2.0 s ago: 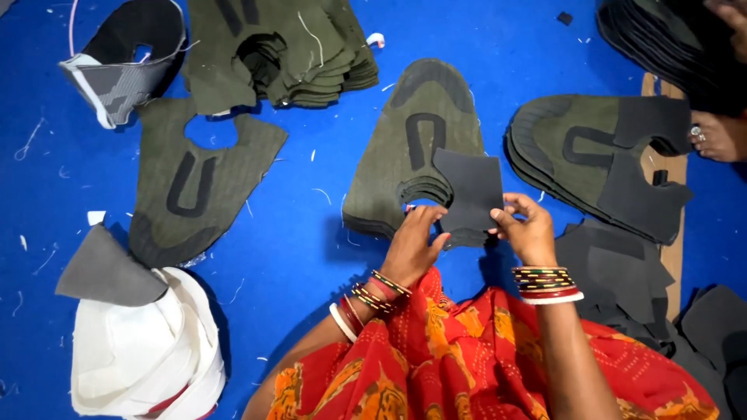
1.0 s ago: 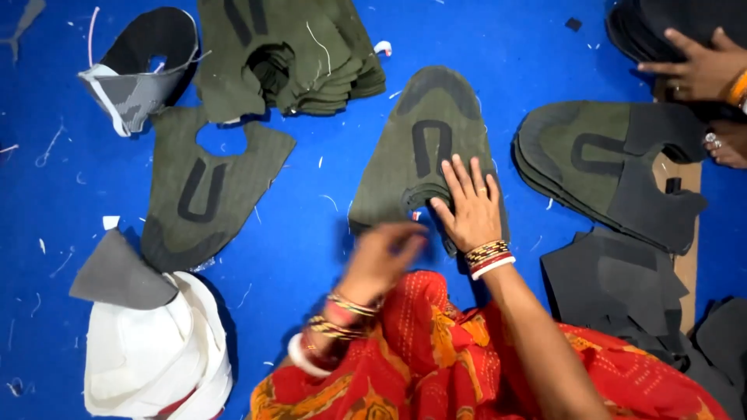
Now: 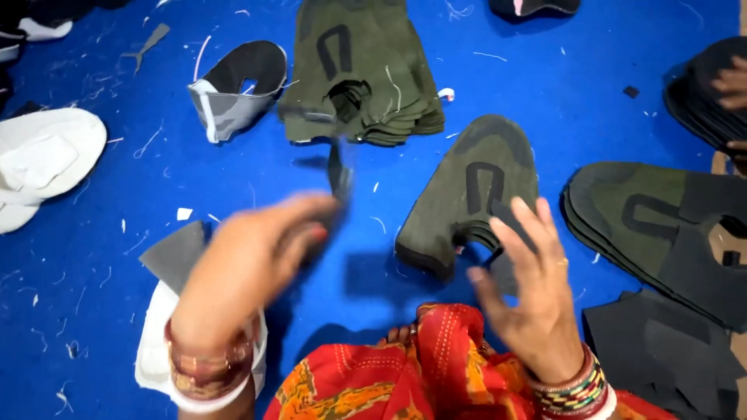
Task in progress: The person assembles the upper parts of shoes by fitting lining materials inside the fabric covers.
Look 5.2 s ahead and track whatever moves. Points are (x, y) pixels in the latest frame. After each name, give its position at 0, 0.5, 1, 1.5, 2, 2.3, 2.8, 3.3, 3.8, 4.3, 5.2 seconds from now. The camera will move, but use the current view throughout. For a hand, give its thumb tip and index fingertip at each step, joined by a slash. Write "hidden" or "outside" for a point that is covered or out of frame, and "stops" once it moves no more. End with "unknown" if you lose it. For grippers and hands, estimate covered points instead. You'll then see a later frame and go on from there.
olive green shoe upper: (334, 187) (513, 248) (534, 238) (500, 174) (477, 194) (476, 197) (486, 189) (486, 197) stops
dark grey lining piece: hidden hidden hidden hidden hidden hidden (634, 327) (615, 345) (432, 218) (426, 227) (428, 236)
left hand: (312, 233)/(325, 201) (397, 213)/(437, 188) (468, 230)/(491, 244) (446, 186)/(444, 139) (439, 197)/(436, 191) (436, 190)/(435, 165) (467, 186)/(469, 171) (449, 220)/(456, 197) (400, 227)/(409, 224) (403, 229)/(402, 223) (405, 229)/(401, 221)
right hand: (480, 268)/(497, 222) (537, 265)/(546, 256) (603, 221)/(587, 182) (549, 204)/(564, 170) (528, 218)/(529, 211) (527, 238)/(533, 215) (598, 335)/(629, 328) (599, 360)/(624, 373) (442, 254)/(443, 244) (442, 259)/(442, 251) (440, 264)/(442, 255)

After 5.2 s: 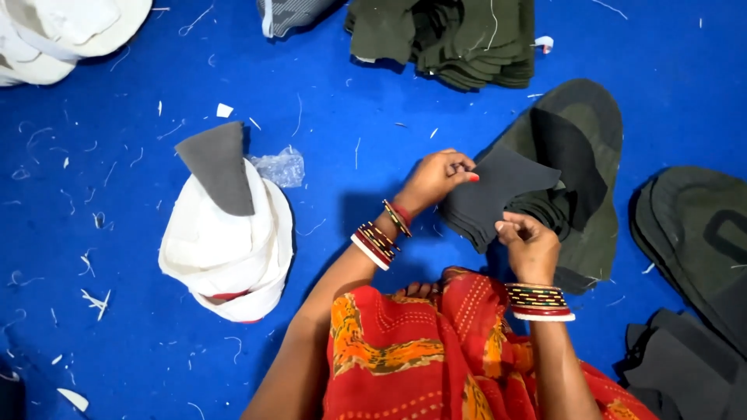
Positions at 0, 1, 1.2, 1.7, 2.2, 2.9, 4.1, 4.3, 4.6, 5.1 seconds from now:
olive green shoe upper: (574, 169) (558, 162) (565, 166) (544, 161) stops
dark grey lining piece: (496, 191) (468, 183) (472, 177) hidden hidden hidden hidden hidden hidden hidden
dark grey lining piece: hidden hidden hidden hidden (709, 386) (572, 273) (591, 226) (591, 227) stops
left hand: (473, 178)/(470, 168) (514, 214)/(524, 174) (505, 227)/(517, 187) (434, 159)/(436, 128) (468, 191)/(474, 159) (556, 307)/(563, 288) (546, 265)/(562, 229) (546, 265)/(556, 241) (545, 266)/(546, 253) (547, 269)/(550, 252)
right hand: (501, 223)/(504, 215) (577, 157)/(583, 145) (584, 152)/(585, 151) (573, 219)/(562, 206) (674, 404)/outside (605, 311)/(606, 281) (601, 268)/(605, 259) (600, 268)/(607, 259) (605, 267)/(618, 259) (602, 266)/(620, 258)

